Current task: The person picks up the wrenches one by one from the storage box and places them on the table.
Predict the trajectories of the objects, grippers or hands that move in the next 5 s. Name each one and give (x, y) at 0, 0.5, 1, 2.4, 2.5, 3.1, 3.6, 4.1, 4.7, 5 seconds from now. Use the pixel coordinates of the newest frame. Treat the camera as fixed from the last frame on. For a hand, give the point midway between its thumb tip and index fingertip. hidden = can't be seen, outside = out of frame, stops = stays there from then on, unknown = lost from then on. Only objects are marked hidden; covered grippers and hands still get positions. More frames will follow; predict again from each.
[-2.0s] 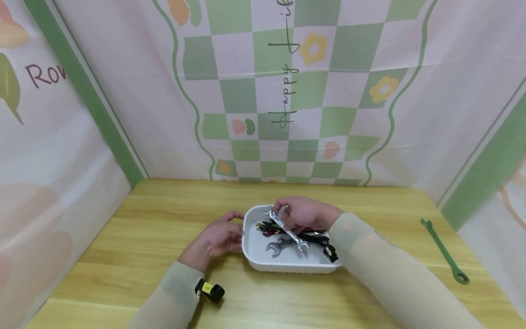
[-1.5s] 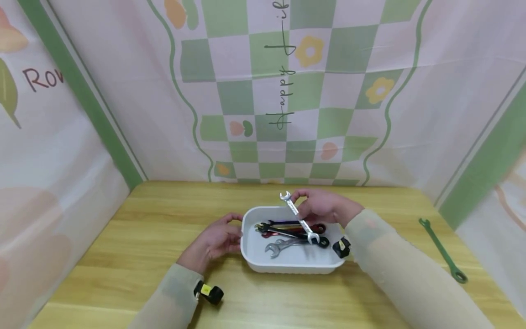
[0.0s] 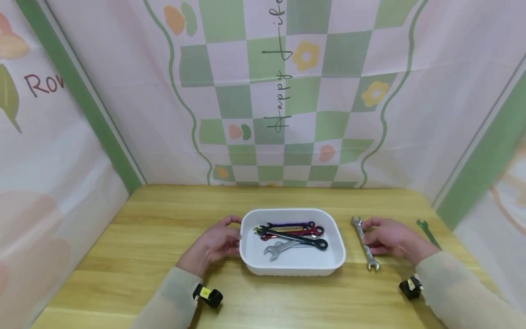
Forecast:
silver open-end wrench: (365, 243) (365, 246) (366, 246) (374, 246) (378, 247) (410, 247) (423, 247) stops
right hand: (372, 237) (373, 240) (374, 241) (378, 273) (382, 273) (407, 271) (418, 270) unknown

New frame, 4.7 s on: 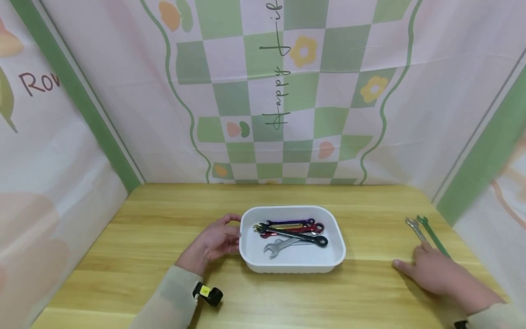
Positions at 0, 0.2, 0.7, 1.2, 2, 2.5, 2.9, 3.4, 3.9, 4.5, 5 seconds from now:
right hand: (416, 257) (416, 257) (414, 248) (417, 205) (335, 188) (301, 212) (295, 226) (293, 231) (289, 236) stops

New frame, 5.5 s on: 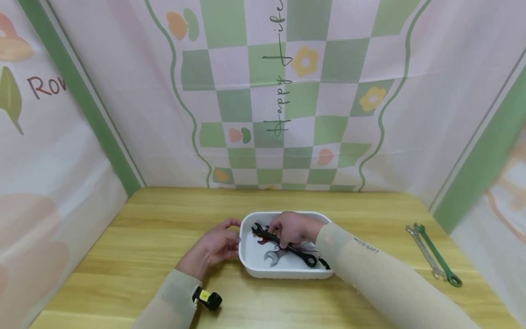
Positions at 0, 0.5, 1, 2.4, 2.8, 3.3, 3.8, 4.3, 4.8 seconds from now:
black combination wrench: (284, 244) (285, 237) (302, 219) (371, 243) (372, 255) (373, 258) (372, 258) (372, 259) (382, 258)
right hand: (288, 240) (289, 231) (307, 211) (378, 233) (378, 246) (379, 248) (381, 250) (372, 279) (379, 282)

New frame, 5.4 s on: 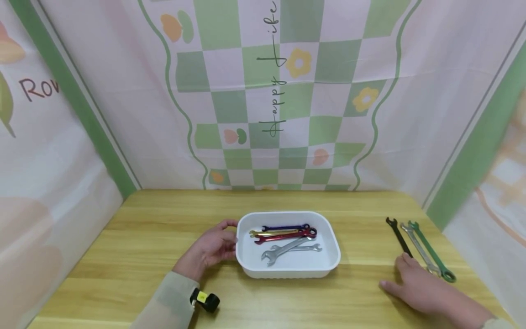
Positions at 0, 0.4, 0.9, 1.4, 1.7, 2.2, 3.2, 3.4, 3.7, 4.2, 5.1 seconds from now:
right hand: (401, 269) (404, 269) (402, 268) (399, 235) (382, 204) (323, 198) (294, 231) (292, 235) (291, 237) (289, 241) (288, 241)

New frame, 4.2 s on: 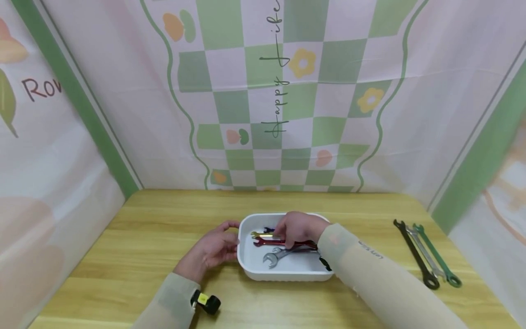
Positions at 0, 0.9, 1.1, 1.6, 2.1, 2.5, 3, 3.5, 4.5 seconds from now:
red combination wrench: (286, 243) (285, 244) (285, 243) (286, 244) (285, 234) (291, 226) (300, 217) (318, 210) (363, 216)
right hand: (291, 243) (290, 243) (290, 244) (291, 244) (289, 231) (294, 220) (306, 207) (323, 202) (369, 205)

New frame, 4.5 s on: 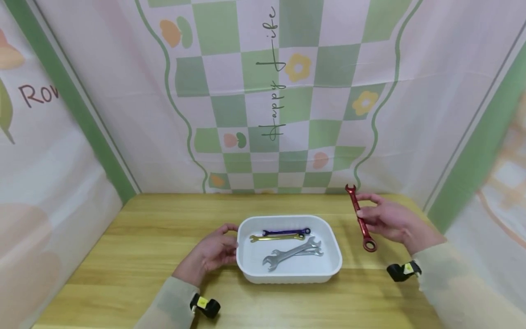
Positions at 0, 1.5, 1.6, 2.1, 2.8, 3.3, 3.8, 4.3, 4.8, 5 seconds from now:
red combination wrench: (360, 217) (390, 249) (390, 249) (392, 252) (396, 252) (398, 252) stops
right hand: (365, 206) (393, 240) (395, 240) (396, 241) (402, 241) (404, 244) (406, 247) (409, 247) (414, 240) (409, 237)

